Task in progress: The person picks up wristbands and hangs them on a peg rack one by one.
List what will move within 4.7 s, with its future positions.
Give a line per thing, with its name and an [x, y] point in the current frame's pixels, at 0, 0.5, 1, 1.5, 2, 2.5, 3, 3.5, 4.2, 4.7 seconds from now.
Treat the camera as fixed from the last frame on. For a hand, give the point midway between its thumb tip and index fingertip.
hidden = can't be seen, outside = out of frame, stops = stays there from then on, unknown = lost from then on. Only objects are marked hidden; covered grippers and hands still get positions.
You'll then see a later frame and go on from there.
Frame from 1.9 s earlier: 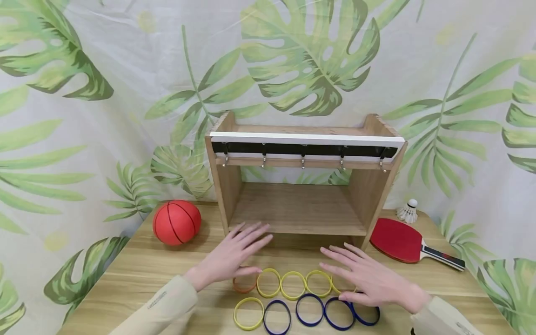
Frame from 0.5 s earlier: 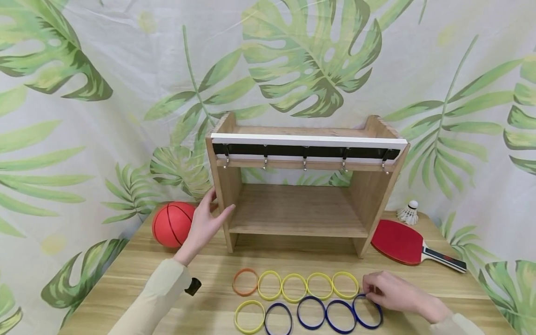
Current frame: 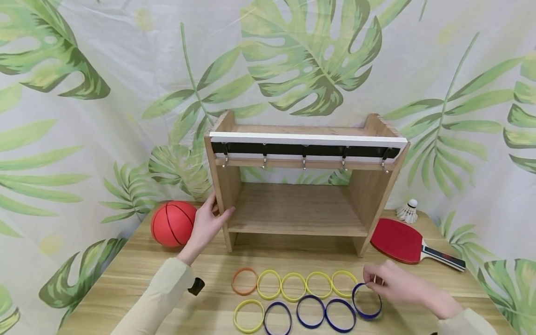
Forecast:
blue wristband: [367, 301] [336, 277] [283, 223] [239, 180] [230, 176] stops
yellow wristband: [344, 283] [344, 283] [344, 283] [344, 283] [344, 283] [344, 283] [344, 283] [344, 283] [345, 283] [338, 273]
right hand: [355, 283] [325, 263] [280, 215] [235, 168] [222, 164] [228, 169] [289, 236] [338, 268] [344, 272] [334, 260]

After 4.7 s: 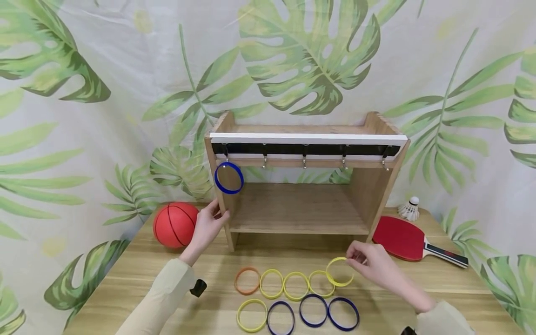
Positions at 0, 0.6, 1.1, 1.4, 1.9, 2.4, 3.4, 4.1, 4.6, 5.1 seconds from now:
yellow wristband: [340, 272] [307, 209] [270, 178] [268, 177] stops
blue wristband: [343, 314] [343, 314] [343, 314] [343, 314] [343, 314] [343, 314] [343, 314] [344, 314] [344, 313] [337, 290]
right hand: [335, 259] [305, 196] [268, 167] [263, 166] [261, 167] [262, 168] [327, 281] [333, 299] [333, 295] [331, 273]

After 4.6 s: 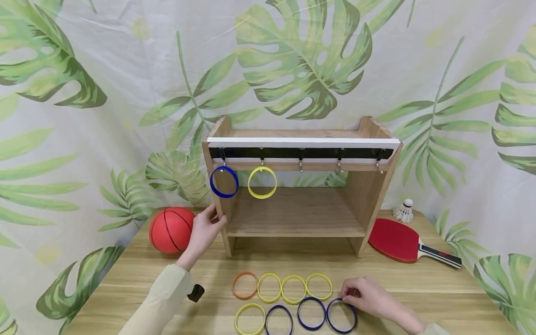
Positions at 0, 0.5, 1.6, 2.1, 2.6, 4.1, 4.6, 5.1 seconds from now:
blue wristband: [342, 315] [334, 292] [302, 183] stops
yellow wristband: [319, 287] [319, 287] [319, 287] [319, 287] [319, 287] [319, 287] [326, 284] [332, 248]
right hand: [330, 298] [328, 275] [300, 172] [296, 172] [312, 203] [317, 277] [321, 268] [328, 236]

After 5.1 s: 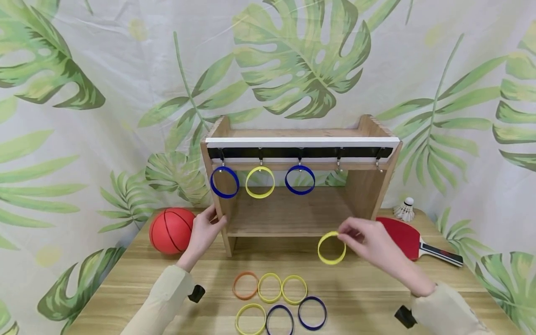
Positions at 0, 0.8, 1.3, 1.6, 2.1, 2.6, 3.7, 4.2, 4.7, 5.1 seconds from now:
yellow wristband: [332, 248] [338, 183] stops
blue wristband: [312, 313] [312, 313] [312, 313] [312, 313] [312, 313] [313, 313] [330, 291] [370, 207] [376, 183] [376, 182]
right hand: [328, 236] [338, 172] [339, 173] [340, 194] [314, 279] [308, 297] [322, 274] [368, 197] [376, 172] [382, 179]

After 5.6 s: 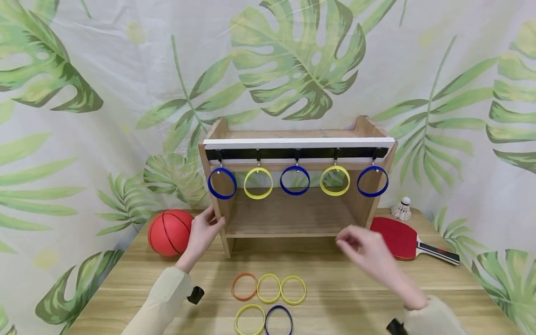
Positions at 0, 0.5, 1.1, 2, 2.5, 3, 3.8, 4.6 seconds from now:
yellow wristband: [293, 289] [293, 289] [293, 290] [292, 274] [255, 227] [223, 186] stops
right hand: [327, 241] [294, 279] [289, 279] [285, 257] [249, 210] [218, 172] [214, 171] [270, 267]

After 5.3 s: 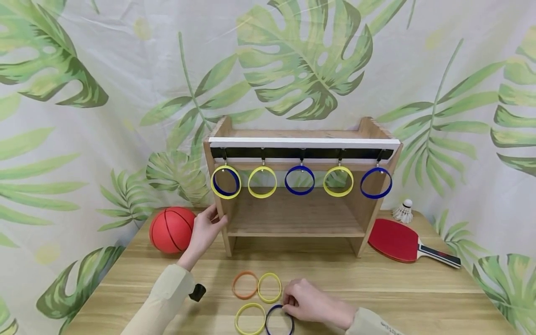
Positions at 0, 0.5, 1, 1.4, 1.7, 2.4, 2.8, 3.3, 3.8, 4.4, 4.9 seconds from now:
blue wristband: [280, 320] [279, 320] [276, 288] [265, 214] [264, 182] stops
yellow wristband: [270, 288] [270, 288] [270, 288] [270, 288] [270, 288] [270, 288] [270, 288] [270, 288] [270, 289] [284, 270] [299, 210]
right hand: [273, 305] [271, 304] [265, 269] [258, 201] [256, 171] [258, 173] [260, 237] [269, 274] [270, 275] [279, 253] [293, 199]

